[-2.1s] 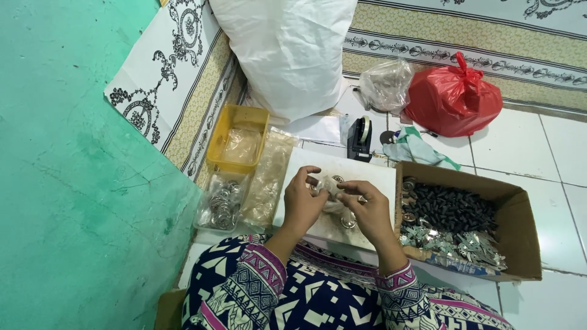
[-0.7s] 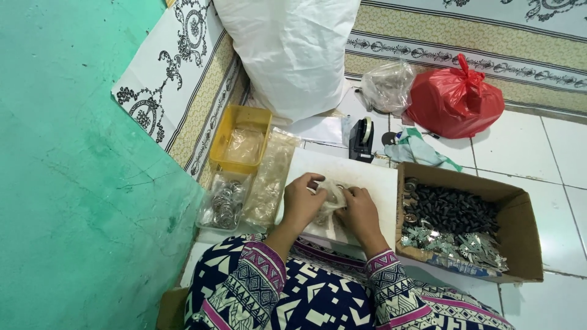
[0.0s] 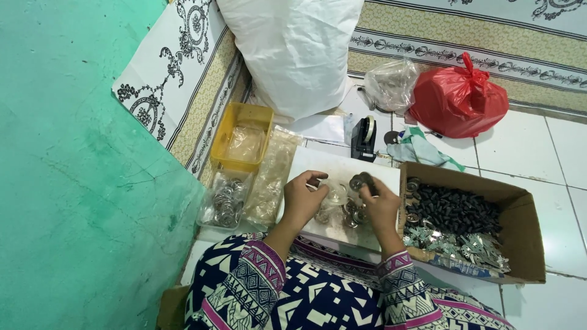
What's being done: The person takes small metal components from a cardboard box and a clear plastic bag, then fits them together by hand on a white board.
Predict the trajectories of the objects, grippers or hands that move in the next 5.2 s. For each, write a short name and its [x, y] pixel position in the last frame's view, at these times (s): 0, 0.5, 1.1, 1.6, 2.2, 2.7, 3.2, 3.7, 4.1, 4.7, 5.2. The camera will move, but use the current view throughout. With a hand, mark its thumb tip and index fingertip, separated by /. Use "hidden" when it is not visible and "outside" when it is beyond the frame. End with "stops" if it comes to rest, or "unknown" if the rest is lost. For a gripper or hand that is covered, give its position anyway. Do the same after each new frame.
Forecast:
first small bunch of round metal discs: [360, 182] [333, 191] hidden hidden hidden hidden hidden hidden hidden hidden hidden
second small bunch of round metal discs: hidden hidden [348, 204] [348, 204] [351, 185] [338, 192] [336, 189] hidden hidden hidden hidden
right hand: [364, 188]/[367, 178] [334, 196]/[333, 187] [346, 227]/[358, 196] [352, 210]/[352, 201] [357, 183]/[356, 171] [335, 194]/[337, 172] [341, 202]/[353, 153] [336, 196]/[346, 174] [354, 175]/[354, 166] [354, 223]/[344, 209] [356, 224]/[353, 210]

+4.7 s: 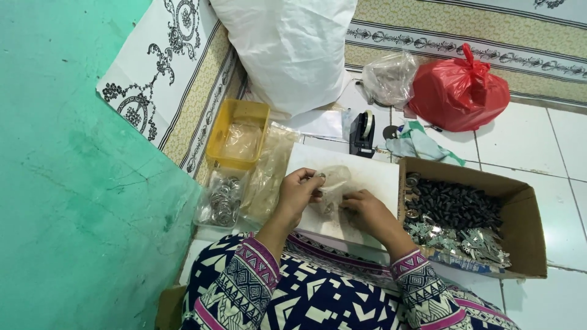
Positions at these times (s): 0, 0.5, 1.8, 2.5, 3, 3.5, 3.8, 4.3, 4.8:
small clear plastic bag: [333, 192] [335, 201] [345, 198] [340, 200] [344, 201] [345, 202] [341, 221] [334, 212] [338, 204]
left hand: [322, 179]/[323, 178] [331, 187]/[329, 183] [329, 182]/[324, 186] [323, 179]/[320, 189] [343, 232]/[333, 182] [351, 207]/[345, 201] [351, 223]/[336, 210] [340, 180]/[333, 180] [331, 173]/[332, 167]
right hand: [352, 220]/[341, 206] [354, 221]/[351, 207] [363, 185]/[362, 174] [358, 203]/[360, 193] [366, 200]/[365, 196] [354, 201]/[367, 178] [360, 179]/[360, 171] [352, 186]/[354, 182] [358, 177]/[359, 171]

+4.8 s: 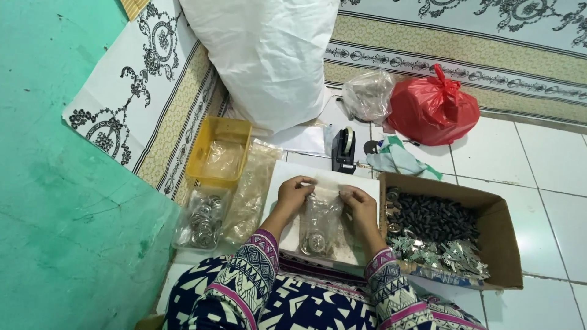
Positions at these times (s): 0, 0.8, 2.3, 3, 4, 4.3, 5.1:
small clear plastic bag: [321, 222] [320, 223] [320, 234] stops
left hand: [313, 190]/[314, 184] [319, 198]/[311, 188] [310, 250]/[314, 214] [312, 211]/[313, 211] [320, 216]/[315, 209] stops
right hand: [339, 194]/[340, 188] [333, 199]/[338, 196] [314, 247]/[325, 217] [341, 206]/[343, 197] [352, 160]/[361, 151] [354, 156]/[364, 149] [355, 175]/[369, 161]

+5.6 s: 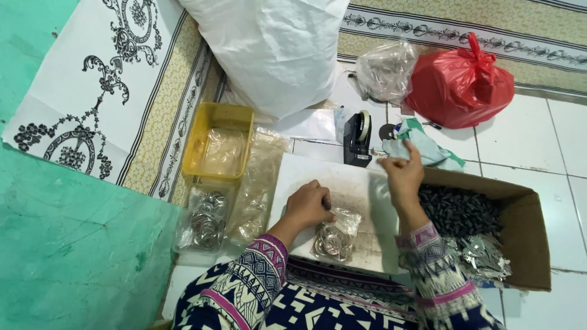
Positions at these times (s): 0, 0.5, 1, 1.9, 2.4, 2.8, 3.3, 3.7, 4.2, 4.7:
small clear plastic bag: [337, 236] [334, 235] [333, 237] [337, 237] [342, 227] [336, 221] [343, 222] [350, 220] [346, 216] [337, 219]
strip of clear tape: [379, 159] [338, 225] [339, 226] hidden hidden hidden hidden hidden hidden hidden
left hand: [331, 219]/[326, 210] [330, 216]/[325, 208] [330, 216]/[324, 209] [335, 222]/[333, 208] [334, 209]/[339, 206] [319, 208]/[309, 189] [337, 212]/[320, 200] [350, 220]/[336, 207] [342, 216]/[333, 207] [338, 223]/[309, 205]
right hand: [379, 159]/[403, 141] [337, 229]/[355, 200] [336, 229]/[353, 194] [356, 224]/[370, 204] [355, 232]/[358, 223] [366, 217]/[370, 213] [362, 218]/[365, 207] [360, 226]/[366, 205] [360, 229]/[365, 216] [346, 231]/[345, 225]

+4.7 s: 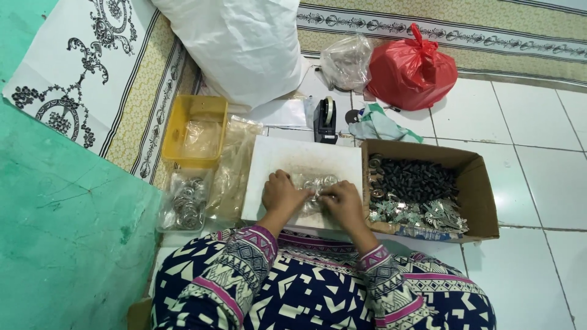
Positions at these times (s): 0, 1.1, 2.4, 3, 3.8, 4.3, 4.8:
small clear plastic bag: [314, 190] [197, 191] [187, 194] stops
left hand: [313, 191]/[287, 179] [181, 187]/[172, 179] [187, 195]/[183, 181] [349, 188]/[351, 181] [366, 179]/[364, 181] [370, 172]/[361, 173] [370, 180]/[366, 168]
right hand: [322, 200]/[321, 194] [195, 189]/[203, 183] [211, 191]/[204, 184] [393, 182]/[392, 172] [384, 182]/[382, 178] [392, 178]/[392, 174] [378, 179]/[376, 173]

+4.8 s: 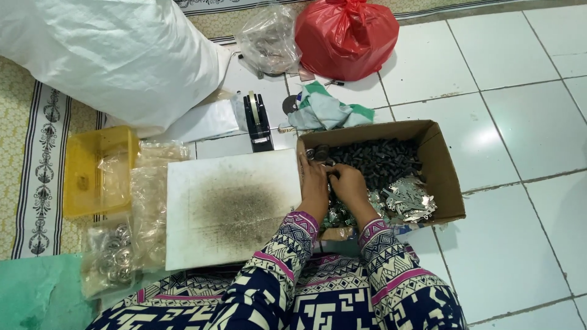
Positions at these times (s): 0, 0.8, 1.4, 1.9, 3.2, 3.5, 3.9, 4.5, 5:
bunch of five shiny metal discs: hidden [331, 171] [337, 170] [334, 168] [238, 205] [237, 199] [244, 204] [237, 200] [237, 200]
left hand: [324, 181]/[318, 167] [319, 176]/[314, 174] [332, 172]/[330, 164] [329, 168]/[326, 158] [229, 193]/[225, 191] [218, 204]/[219, 193] [236, 203]/[245, 193] [318, 199]/[318, 192] [328, 188]/[331, 189]
right hand: [334, 177]/[332, 170] [338, 174]/[337, 169] [344, 157]/[346, 150] [340, 160]/[346, 150] [251, 212]/[250, 195] [254, 216]/[246, 198] [247, 219]/[240, 205] [340, 183]/[338, 172] [342, 177]/[339, 173]

